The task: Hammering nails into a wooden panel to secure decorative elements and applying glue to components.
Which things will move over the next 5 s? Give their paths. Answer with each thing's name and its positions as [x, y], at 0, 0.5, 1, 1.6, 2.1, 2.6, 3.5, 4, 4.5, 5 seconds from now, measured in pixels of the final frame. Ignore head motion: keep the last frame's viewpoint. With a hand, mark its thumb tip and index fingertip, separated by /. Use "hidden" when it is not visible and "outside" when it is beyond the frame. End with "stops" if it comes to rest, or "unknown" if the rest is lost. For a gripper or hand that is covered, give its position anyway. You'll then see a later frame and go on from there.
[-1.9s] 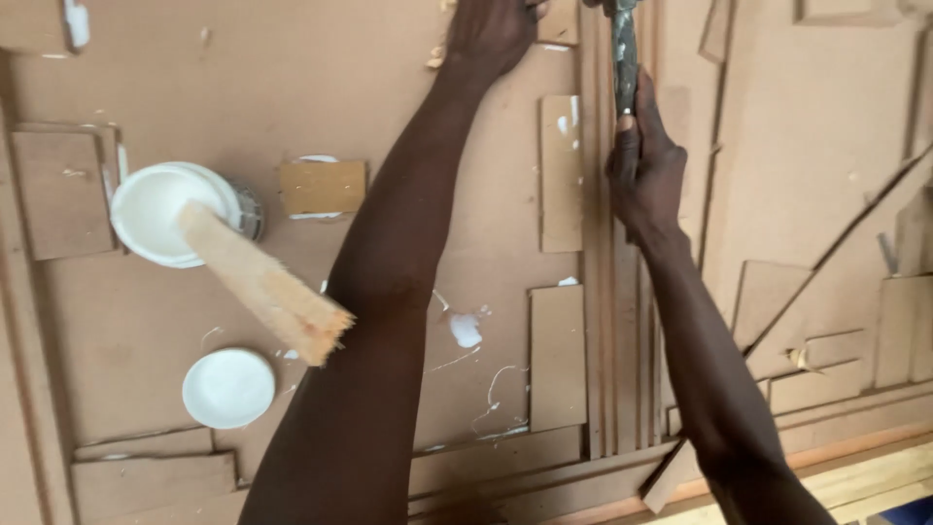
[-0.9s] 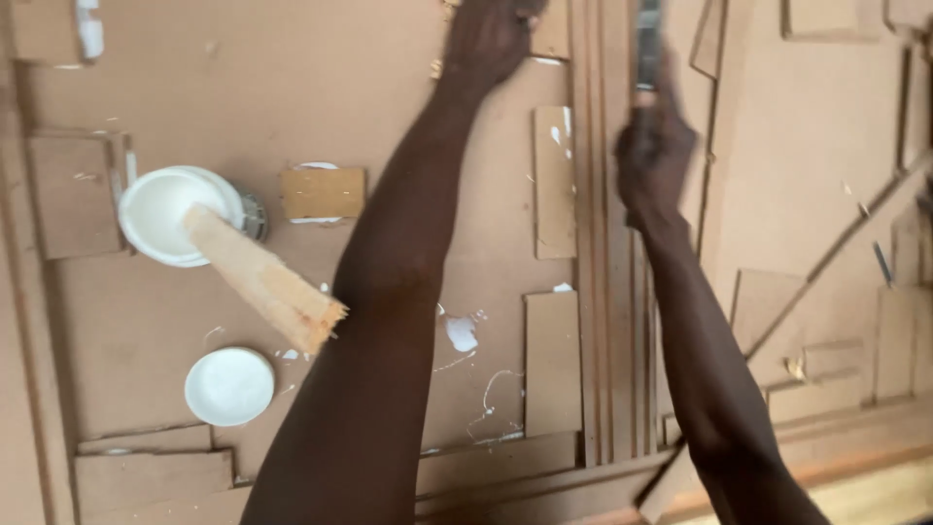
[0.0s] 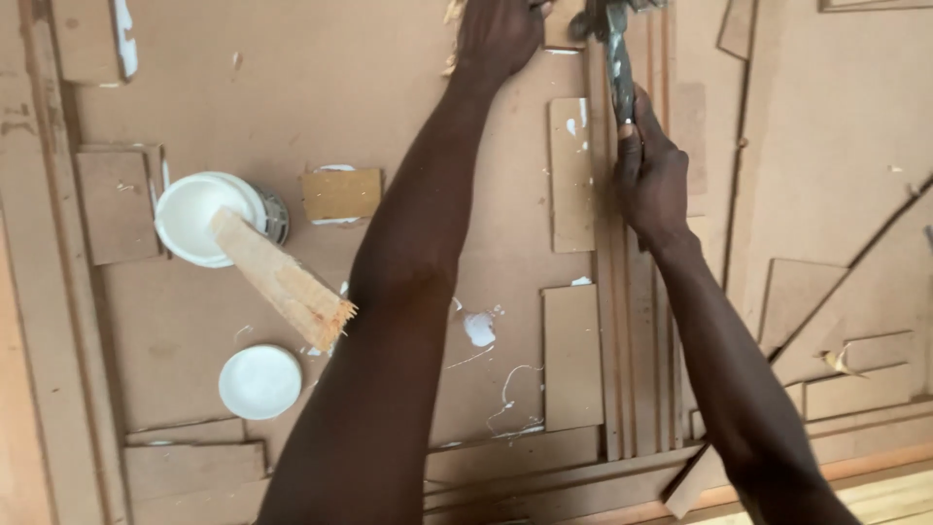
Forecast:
metal claw hammer: [624, 102] [642, 152] [680, 314] [655, 357] [627, 339] [657, 328] [665, 320] [669, 206] [600, 31] [597, 22]
left hand: [543, 7]/[535, 7] [536, 11]/[545, 6] [538, 14]/outside outside outside outside [508, 28]/[512, 15] outside outside [524, 15]/outside
right hand: [634, 133]/[640, 87] [641, 185]/[650, 141] [634, 345]/[656, 308] [630, 358]/[651, 341] [623, 324]/[644, 303] [616, 335]/[657, 311] [626, 350]/[659, 309] [660, 242]/[673, 188] [593, 44]/outside [608, 37]/outside

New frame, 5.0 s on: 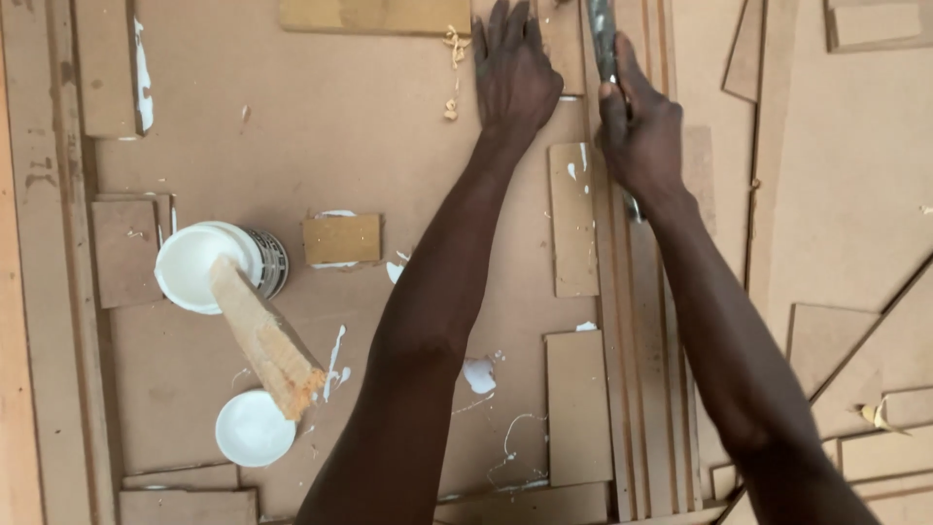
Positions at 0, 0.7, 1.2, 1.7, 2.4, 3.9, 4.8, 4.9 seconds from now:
metal claw hammer: [608, 70] [658, 57] [712, 71] [724, 62] [669, 321] [651, 361] [656, 353] [656, 353]
yellowish-brown rectangular wood strip: [375, 13] [375, 13] [375, 13] [375, 13] [375, 13] outside outside outside
wooden glue spreader stick: [265, 337] [265, 337] [265, 337] [265, 337] [265, 337] hidden hidden [232, 220]
left hand: [535, 63]/[527, 24] [537, 60]/[533, 36] [537, 64]/[532, 30] [537, 65]/[533, 21] [533, 66]/[523, 21] outside outside outside
right hand: [620, 84]/[635, 29] [655, 49]/[651, 34] [714, 35]/[687, 66] outside/[694, 69] [651, 351]/[695, 298] [609, 403]/[699, 405] unknown

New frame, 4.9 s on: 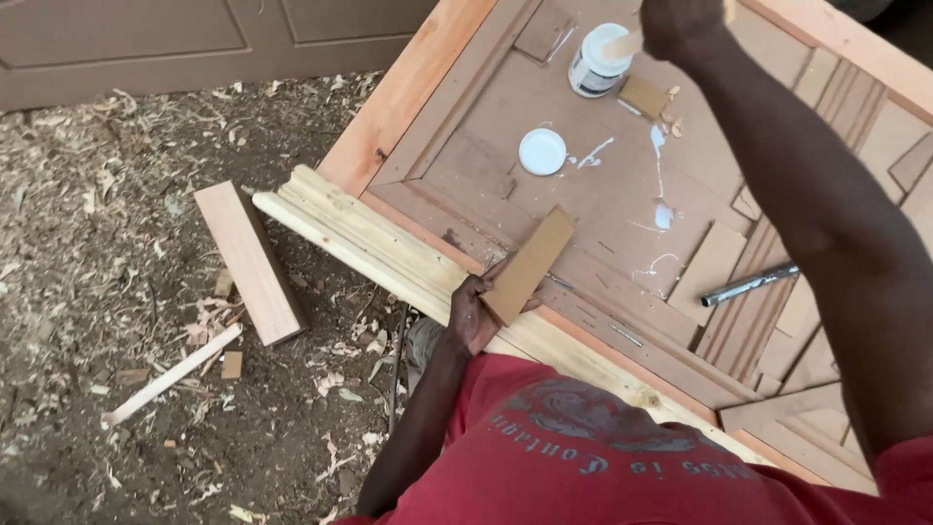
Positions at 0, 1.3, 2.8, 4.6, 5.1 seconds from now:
yellowish-brown rectangular wood strip: [528, 264] [584, 198] [614, 180] outside outside
wooden glue spreader stick: [659, 32] [687, 146] [636, 253] [691, 43] [691, 43]
left hand: [491, 285]/[522, 251] [547, 204]/[570, 202] [556, 207]/[577, 202] [793, 1]/[738, 24] [769, 18]/outside
right hand: [657, 42]/[668, 48] [715, 173]/[721, 160] [672, 271]/[684, 261] unknown

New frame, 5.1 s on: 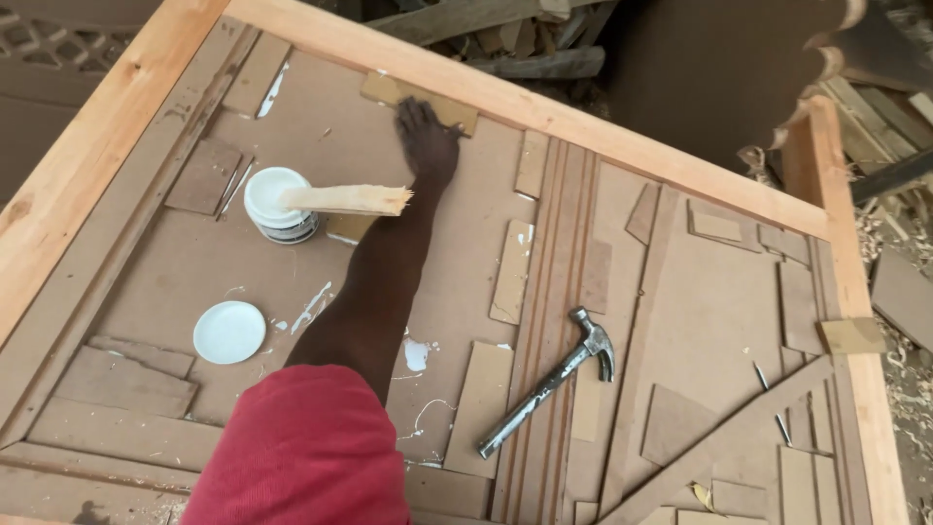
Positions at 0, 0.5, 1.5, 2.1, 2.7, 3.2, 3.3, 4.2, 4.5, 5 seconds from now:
metal claw hammer: [551, 384] [551, 384] [549, 387] outside outside outside [501, 495] [494, 394] [479, 196] [456, 137]
left hand: [464, 123]/[426, 104] [506, 166]/[493, 130] outside [235, 517]/[216, 523] outside [261, 507]/[275, 482] [320, 435]/[333, 416] [445, 111]/[448, 112] stops

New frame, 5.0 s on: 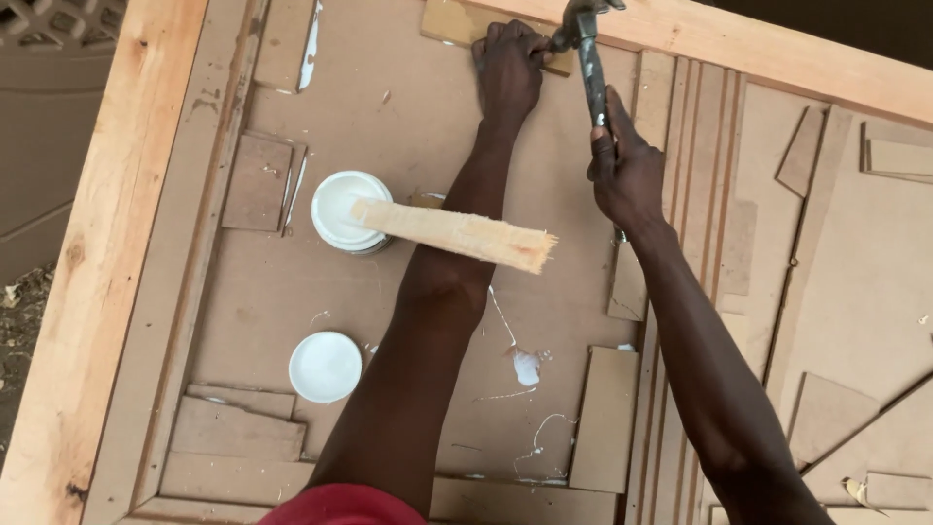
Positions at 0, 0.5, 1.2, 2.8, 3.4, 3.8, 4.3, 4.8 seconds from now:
metal claw hammer: [598, 109] [632, 101] [602, 108] [673, 167] [653, 475] [643, 494] [634, 491] [640, 477]
left hand: [548, 53]/[551, 51] [510, 67]/[520, 12] [502, 64]/[512, 21] [516, 72]/[525, 12] [576, 136]/[559, 113] outside outside outside
right hand: [598, 127]/[610, 87] [621, 136]/[654, 94] [600, 125]/[616, 90] [670, 183]/[678, 151] [608, 491]/[646, 462] [592, 517]/[632, 485] [600, 506]/[623, 483] [605, 494]/[638, 469]

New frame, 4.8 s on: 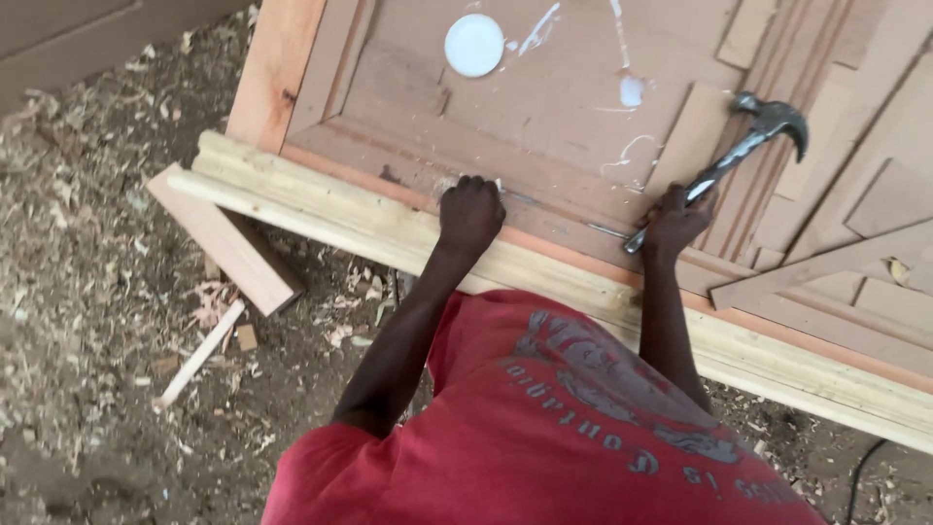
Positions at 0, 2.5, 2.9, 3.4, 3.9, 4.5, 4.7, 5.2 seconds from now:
metal claw hammer: [710, 175] hidden outside outside outside outside outside outside
left hand: [495, 205]/[489, 203] outside outside outside outside outside outside outside

